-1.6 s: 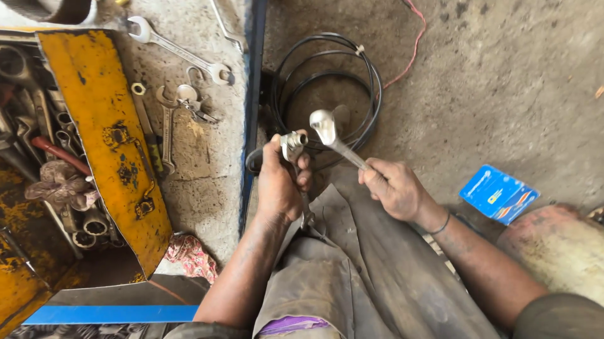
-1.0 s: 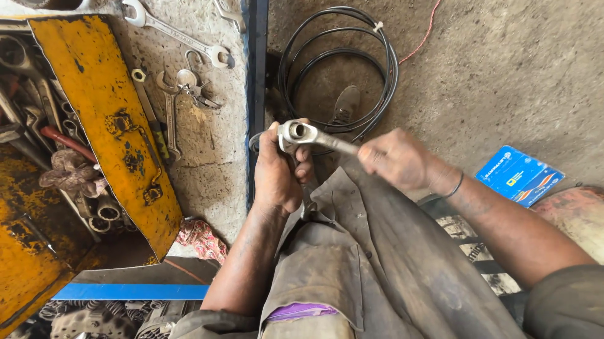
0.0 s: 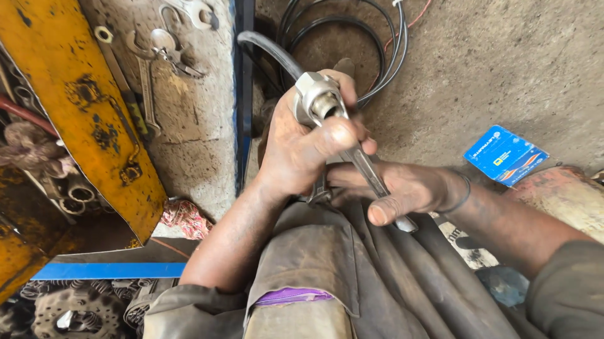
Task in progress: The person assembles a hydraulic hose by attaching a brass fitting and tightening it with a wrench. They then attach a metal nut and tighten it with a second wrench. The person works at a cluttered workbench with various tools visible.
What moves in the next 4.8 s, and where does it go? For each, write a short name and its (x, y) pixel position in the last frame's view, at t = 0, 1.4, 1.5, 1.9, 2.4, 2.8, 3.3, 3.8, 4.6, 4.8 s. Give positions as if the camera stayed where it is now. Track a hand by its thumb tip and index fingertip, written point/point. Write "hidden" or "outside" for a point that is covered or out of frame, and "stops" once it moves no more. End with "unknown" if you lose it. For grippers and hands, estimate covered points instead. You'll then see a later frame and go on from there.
coiled black hose with metal fitting: (283, 58) (285, 15) (286, 20) (298, 28) (295, 43) (152, 28) (171, 28) (180, 15) (192, 26) (191, 33)
silver offset ring wrench: (366, 169) (391, 134) (411, 131) (411, 115) (357, 165) (252, 162) (227, 145) (238, 136) (244, 124) (247, 128)
dark steel spanner: (320, 181) (340, 154) (331, 158) (335, 161) (259, 136) (206, 119) (208, 95) (201, 89) (236, 95) (235, 94)
left hand: (350, 132)/(351, 106) (315, 32)/(379, 74) (311, 36)/(374, 81) (327, 43)/(379, 89) (326, 166)/(335, 130) (135, 106)/(192, 93) (129, 87)/(166, 71) (169, 55)/(178, 47) (190, 56)/(193, 65) (191, 55)/(193, 61)
right hand: (374, 219)/(312, 192) (387, 149)/(385, 150) (407, 139)/(401, 137) (418, 121)/(424, 119) (365, 183)/(366, 186) (325, 217)/(291, 182) (272, 182)/(269, 174) (275, 168)/(275, 173) (269, 155)/(274, 134) (272, 152)/(267, 102)

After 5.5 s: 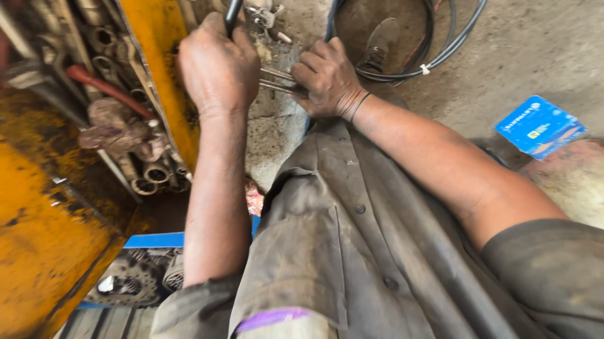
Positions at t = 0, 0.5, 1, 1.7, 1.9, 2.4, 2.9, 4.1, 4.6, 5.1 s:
coiled black hose with metal fitting: (233, 11) outside (289, 6) (270, 12) (269, 13) (268, 19) (275, 19) outside (276, 23) (270, 18)
silver offset ring wrench: (278, 88) (303, 89) (300, 94) (309, 90) (306, 89) (295, 95) (287, 90) (380, 94) (295, 93) (280, 85)
dark steel spanner: (276, 73) (305, 76) (299, 92) (291, 113) (289, 114) (282, 109) (271, 116) (357, 145) (282, 107) (270, 94)
left hand: (237, 30)/(232, 42) (306, 34)/(284, 20) (250, 37)/(273, 49) (209, 40)/(251, 40) (211, 39)/(250, 39) (206, 39)/(248, 41) (240, 31)/(250, 41) (333, 64)/(355, 35) (224, 40)/(260, 51) (233, 34)/(248, 39)
right hand: (295, 100)/(298, 77) (309, 100)/(314, 88) (300, 125)/(310, 112) (325, 108)/(339, 115) (320, 113)/(339, 121) (311, 117)/(326, 122) (296, 111)/(305, 111) (380, 117)/(372, 109) (304, 109)/(312, 106) (285, 100)/(296, 99)

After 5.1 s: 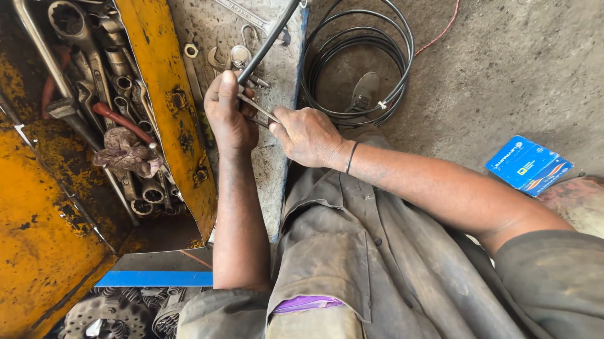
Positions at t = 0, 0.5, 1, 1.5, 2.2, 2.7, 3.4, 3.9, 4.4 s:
coiled black hose with metal fitting: (257, 59) (240, 48) (237, 53) (255, 66) (238, 72) (252, 71) (258, 76) (263, 86) (259, 73)
silver offset ring wrench: (267, 113) (253, 113) (252, 115) (261, 121) (256, 138) (293, 118) (265, 118) hidden hidden
dark steel spanner: (259, 121) (246, 120) (241, 125) hidden hidden (266, 154) (280, 151) (288, 160) (273, 143)
left hand: (225, 73)/(239, 77) (214, 69)/(225, 73) (215, 72)/(226, 75) (235, 93)/(241, 91) (188, 92)/(227, 93) (210, 88)/(235, 95) (219, 95)/(234, 85) (223, 101)/(239, 92) (218, 93)/(239, 93)
right hand: (272, 126)/(282, 125) (261, 129)/(268, 121) (254, 125)/(260, 117) (261, 129)/(267, 123) (252, 153)/(269, 160) (292, 126)/(292, 118) (270, 124)/(263, 105) (248, 123)/(244, 100) (281, 135)/(278, 136)

